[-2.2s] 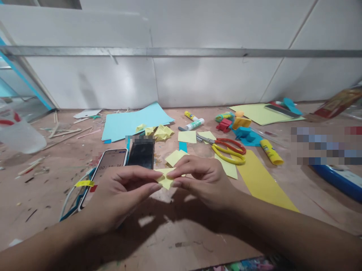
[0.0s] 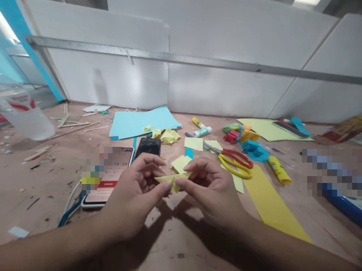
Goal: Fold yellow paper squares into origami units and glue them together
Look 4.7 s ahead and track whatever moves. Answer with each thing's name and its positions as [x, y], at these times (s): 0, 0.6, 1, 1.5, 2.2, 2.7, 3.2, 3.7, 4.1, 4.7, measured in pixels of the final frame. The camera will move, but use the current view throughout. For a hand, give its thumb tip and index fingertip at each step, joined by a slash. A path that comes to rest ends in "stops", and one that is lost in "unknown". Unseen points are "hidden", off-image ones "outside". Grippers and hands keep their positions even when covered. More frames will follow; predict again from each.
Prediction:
yellow origami unit: [173, 181] [172, 182] [170, 190] [172, 189] [184, 199] [168, 177] [173, 180] [136, 127] [139, 130] [147, 127]
left hand: [174, 178]/[164, 167] [172, 177]/[171, 176] [171, 181]/[172, 178] [169, 182]/[173, 177] [182, 194]/[170, 201] [181, 181]/[170, 183] [181, 184]/[172, 194] [141, 134]/[139, 131] [135, 127]/[134, 123] [157, 124]/[157, 119]
right hand: [175, 179]/[185, 170] [173, 187]/[179, 175] [169, 194]/[173, 181] [167, 194]/[172, 176] [181, 170]/[180, 180] [173, 176]/[170, 183] [174, 182]/[177, 193] [174, 201]/[175, 204] [181, 195]/[178, 186] [182, 180]/[179, 174]

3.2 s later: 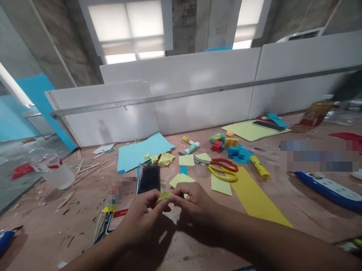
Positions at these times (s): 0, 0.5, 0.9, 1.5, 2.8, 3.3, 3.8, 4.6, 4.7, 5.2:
yellow origami unit: [164, 196] [137, 159] [139, 159] [145, 156] [148, 163] [137, 162] stops
yellow paper square: [179, 181] [179, 181] [179, 181] [176, 181] [178, 189] [178, 185] [181, 185] [165, 191] [165, 193] [168, 201]
left hand: [173, 199]/[169, 209] [141, 163]/[140, 160] [136, 158]/[134, 155] [153, 151]/[152, 147] [148, 167]/[147, 164] [132, 164]/[131, 161] [157, 191]/[154, 184] [158, 202]/[164, 203] [160, 201]/[162, 206] [161, 207]/[164, 210]
right hand: [168, 198]/[172, 206] [172, 214]/[174, 216] [178, 208]/[175, 201] [177, 195]/[175, 191] [177, 180]/[174, 181] [179, 199]/[180, 186] [184, 181]/[184, 186] [171, 194]/[178, 193] [172, 194]/[181, 193] [169, 202]/[176, 200]

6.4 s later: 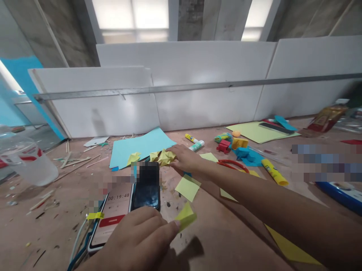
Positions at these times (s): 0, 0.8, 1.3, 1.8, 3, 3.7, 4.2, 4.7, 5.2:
yellow paper square: [186, 217] [183, 216] [176, 209] [174, 210] stops
yellow origami unit: [165, 158] [169, 172] stops
left hand: [169, 231]/[183, 227] [176, 240]/[183, 226] [164, 215]/[174, 204] [168, 214]/[169, 200] [172, 207]/[171, 215] [179, 216]/[177, 226] [182, 223]/[182, 237] [181, 216]/[180, 237] [180, 221]/[179, 234]
right hand: [168, 161]/[166, 152] [180, 166]/[174, 157] [170, 210]/[170, 201] [174, 212]/[173, 199] [172, 204]/[177, 207] [171, 211]/[179, 207] [171, 213]/[180, 211] [171, 216]/[178, 211] [172, 222]/[176, 207]

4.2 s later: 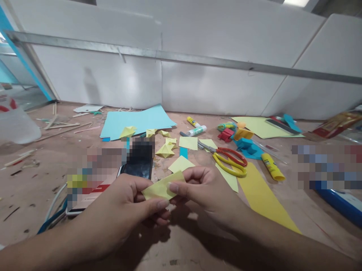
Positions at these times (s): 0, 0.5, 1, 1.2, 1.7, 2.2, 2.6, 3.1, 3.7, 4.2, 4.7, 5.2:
yellow paper square: [163, 187] [164, 187] [165, 186] [165, 187] [165, 186] [165, 180] [168, 177] [172, 171] [170, 171] [170, 177] [168, 183] [169, 180]
left hand: [174, 201]/[172, 214] [174, 194]/[169, 214] [172, 198]/[168, 211] [176, 199]/[167, 212] [177, 192]/[169, 211] [175, 191]/[168, 201] [172, 187]/[163, 175] [162, 179]/[151, 156] [153, 178]/[153, 159] [150, 181]/[156, 167] [147, 184]/[153, 157] [150, 204]/[161, 202]
right hand: [164, 189]/[173, 189] [163, 192]/[171, 188] [163, 198]/[170, 184] [163, 198]/[173, 186] [164, 200]/[170, 185] [174, 175]/[178, 161] [167, 180]/[168, 162] [175, 170]/[179, 154] [190, 155]/[178, 162] [188, 165]/[177, 165] [180, 166]/[183, 175] [189, 154]/[190, 168]

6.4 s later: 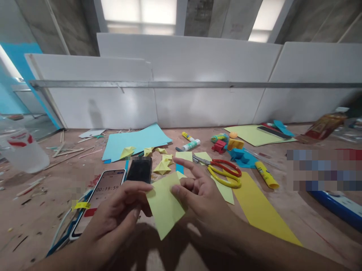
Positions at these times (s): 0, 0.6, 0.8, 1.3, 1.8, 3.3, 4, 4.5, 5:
yellow paper square: [166, 203] [149, 178] [155, 187] [156, 186] [152, 196] [162, 208] [161, 208] [160, 211] [162, 214]
left hand: [142, 201]/[149, 189] [146, 200]/[149, 192] [151, 209]/[147, 193] [155, 212]/[156, 205] [150, 200]/[151, 197] [152, 207]/[157, 173] [151, 208]/[160, 183] [150, 211]/[160, 185] [150, 213]/[160, 184]
right hand: [170, 183]/[172, 160] [163, 204]/[158, 182] [161, 207]/[160, 209] [160, 205]/[166, 199] [162, 203]/[164, 189] [163, 248]/[154, 219] [156, 239]/[156, 223] [156, 244]/[154, 221] [159, 260]/[153, 230]

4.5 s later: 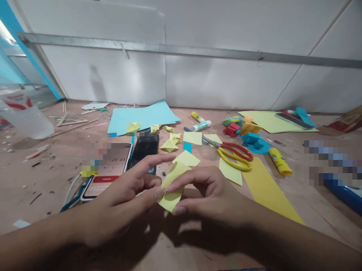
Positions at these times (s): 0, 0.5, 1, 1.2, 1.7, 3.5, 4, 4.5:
yellow paper square: [174, 185] [176, 188] [172, 190] [174, 191] [176, 184] [180, 178] stops
left hand: [163, 184]/[173, 160] [163, 186]/[173, 160] [164, 188]/[173, 158] [170, 201]/[177, 160] [165, 189]/[174, 157] unknown
right hand: [170, 215]/[167, 194] [174, 229]/[165, 202] [170, 190]/[175, 198] [169, 186]/[174, 191] [170, 187]/[179, 185] [171, 181]/[175, 156] [171, 178]/[172, 149] [171, 178]/[169, 151]

